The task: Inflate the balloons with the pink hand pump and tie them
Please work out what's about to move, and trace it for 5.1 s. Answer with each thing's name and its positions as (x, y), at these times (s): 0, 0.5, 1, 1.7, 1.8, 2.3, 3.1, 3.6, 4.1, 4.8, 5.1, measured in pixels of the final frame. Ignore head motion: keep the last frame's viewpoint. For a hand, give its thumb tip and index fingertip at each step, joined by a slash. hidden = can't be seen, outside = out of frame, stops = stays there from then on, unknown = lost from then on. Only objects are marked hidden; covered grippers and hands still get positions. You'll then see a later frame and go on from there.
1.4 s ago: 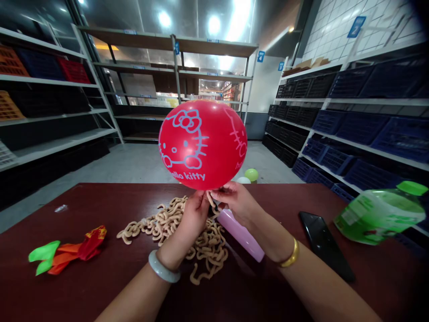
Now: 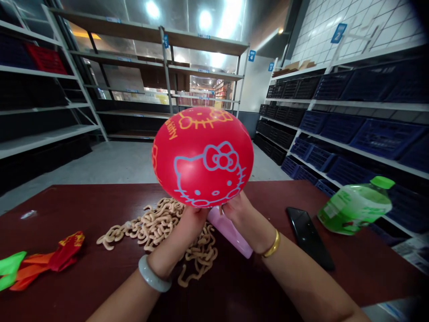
red Hello Kitty balloon: (202, 157) (193, 151) (193, 159) (196, 148) (221, 176) stops
red balloon with gold print: (68, 251) (68, 251) (68, 251) (68, 251) (68, 251) (61, 258) (191, 181) (210, 176) (199, 183) (202, 192) (204, 195)
beige string piece: (221, 210) (212, 198) (203, 195) hidden hidden hidden hidden hidden hidden hidden hidden
left hand: (216, 200)/(216, 202) (210, 193)/(200, 207) (207, 193)/(207, 201) (168, 180)/(173, 188) (164, 185)/(168, 190) unknown

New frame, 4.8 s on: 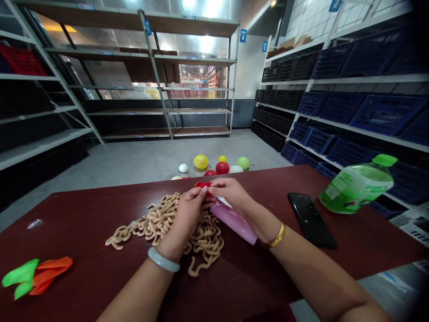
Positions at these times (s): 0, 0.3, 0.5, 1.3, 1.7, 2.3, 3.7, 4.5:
red balloon with gold print: (203, 187) (205, 189) (190, 183) (171, 180) (172, 179) (176, 175) (96, 186) (106, 182)
pink hand pump: (233, 222) (233, 222) (233, 221) (227, 221) (227, 220) (225, 218) (207, 206) (207, 208)
left hand: (211, 187)/(212, 189) (207, 184)/(208, 189) (190, 179)/(193, 182) (167, 178)/(169, 178) (176, 177)/(176, 177) (180, 177)/(184, 176) (136, 177)/(131, 181) (146, 179)/(141, 183)
right hand: (207, 190)/(210, 192) (208, 188)/(210, 191) (211, 208)/(218, 197) (208, 219)/(213, 213) (208, 217)/(213, 211) (208, 214)/(209, 209) (213, 221)/(200, 192) (207, 219)/(199, 193)

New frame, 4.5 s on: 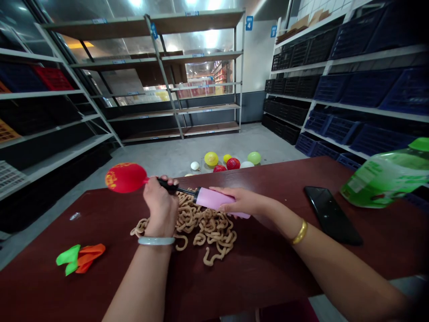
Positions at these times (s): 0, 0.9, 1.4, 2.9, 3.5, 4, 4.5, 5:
red balloon with gold print: (126, 178) (115, 174) (143, 169) (109, 186) (103, 173) (152, 170) (102, 181) (134, 179)
pink hand pump: (218, 201) (224, 196) (225, 196) (230, 187) (228, 186) (226, 193) (230, 190) (222, 195)
left hand: (160, 175)/(156, 178) (160, 172)/(155, 175) (184, 170)/(179, 177) (167, 171)/(165, 178) (161, 171)/(157, 175) (196, 174)/(193, 181) (158, 171)/(157, 177) (188, 174)/(187, 181)
right hand: (219, 212)/(209, 187) (227, 213)/(225, 199) (221, 212)/(225, 199) (234, 196)/(235, 185) (229, 195)/(232, 184) (227, 201)/(231, 191) (234, 199)/(236, 190) (224, 204)/(229, 194)

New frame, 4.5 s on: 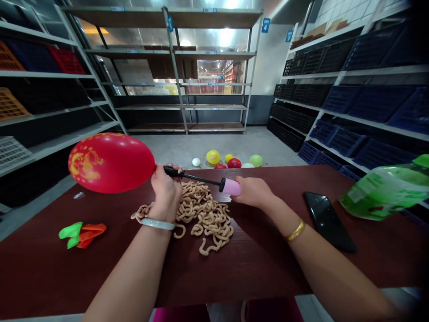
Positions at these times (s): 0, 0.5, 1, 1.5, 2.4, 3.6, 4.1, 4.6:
red balloon with gold print: (112, 163) (143, 164) (123, 164) (132, 156) (134, 154) (115, 158) (156, 155) (109, 157)
pink hand pump: (232, 187) (225, 190) (230, 191) (221, 192) (222, 191) (230, 192) (226, 193) (234, 192)
left hand: (164, 160)/(163, 165) (193, 166)/(191, 172) (175, 165)/(174, 170) (182, 163)/(182, 170) (188, 165)/(187, 171) (163, 161)/(163, 167) (198, 169)/(198, 177) (163, 162)/(163, 166)
right hand: (234, 196)/(237, 188) (224, 199)/(229, 190) (235, 199)/(238, 190) (228, 200)/(232, 190) (226, 202)/(230, 191) (235, 203)/(235, 194) (227, 206)/(230, 195) (237, 205)/(236, 194)

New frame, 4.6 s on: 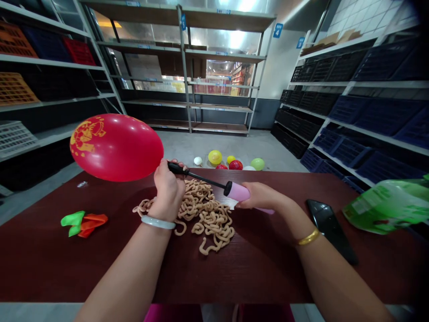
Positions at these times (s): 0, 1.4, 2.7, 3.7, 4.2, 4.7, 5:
red balloon with gold print: (117, 148) (135, 148) (203, 133) (228, 143) (221, 144) (152, 120) (158, 117)
pink hand pump: (240, 193) (248, 207) (254, 223) stops
beige string piece: hidden hidden hidden (226, 189) (224, 183) (201, 172) (195, 166)
left hand: (169, 157)/(168, 161) (182, 162)/(182, 166) (213, 172)/(210, 172) (222, 178)/(220, 183) (222, 179)/(215, 183) (183, 157)/(174, 162) (181, 156)/(173, 161)
right hand: (239, 206)/(238, 195) (229, 199)/(228, 183) (229, 203)/(225, 207) (224, 190)/(229, 190) (231, 182)/(232, 184) (217, 194)/(220, 203) (205, 178)/(204, 177)

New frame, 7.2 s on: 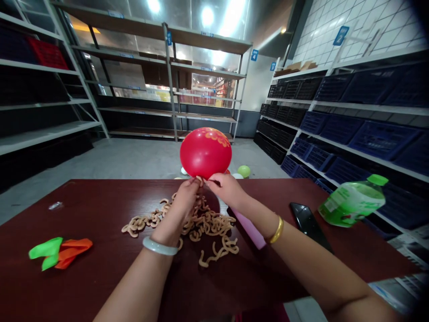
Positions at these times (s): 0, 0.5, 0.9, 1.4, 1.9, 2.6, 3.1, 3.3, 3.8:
red balloon with gold print: (206, 153) (214, 151) (205, 153) (205, 151) (205, 152) (204, 152) (205, 155) (208, 152) (196, 145)
beige string piece: (203, 182) (210, 192) (215, 191) (215, 189) (215, 189) (216, 189) (217, 191) (217, 192) (215, 189)
left hand: (206, 178)/(201, 185) (212, 182)/(214, 186) (214, 186)/(216, 193) (216, 185)/(218, 190) (214, 188)/(215, 194) (219, 185)/(220, 192) (221, 186)/(223, 193) (221, 186)/(224, 193) (218, 186)/(219, 192)
right hand: (208, 181)/(208, 188) (215, 186)/(211, 189) (216, 184)/(213, 186) (219, 183)/(218, 184) (218, 184)/(215, 187) (221, 182)/(217, 184) (223, 184)/(221, 184) (222, 184)/(222, 185) (220, 182)/(218, 186)

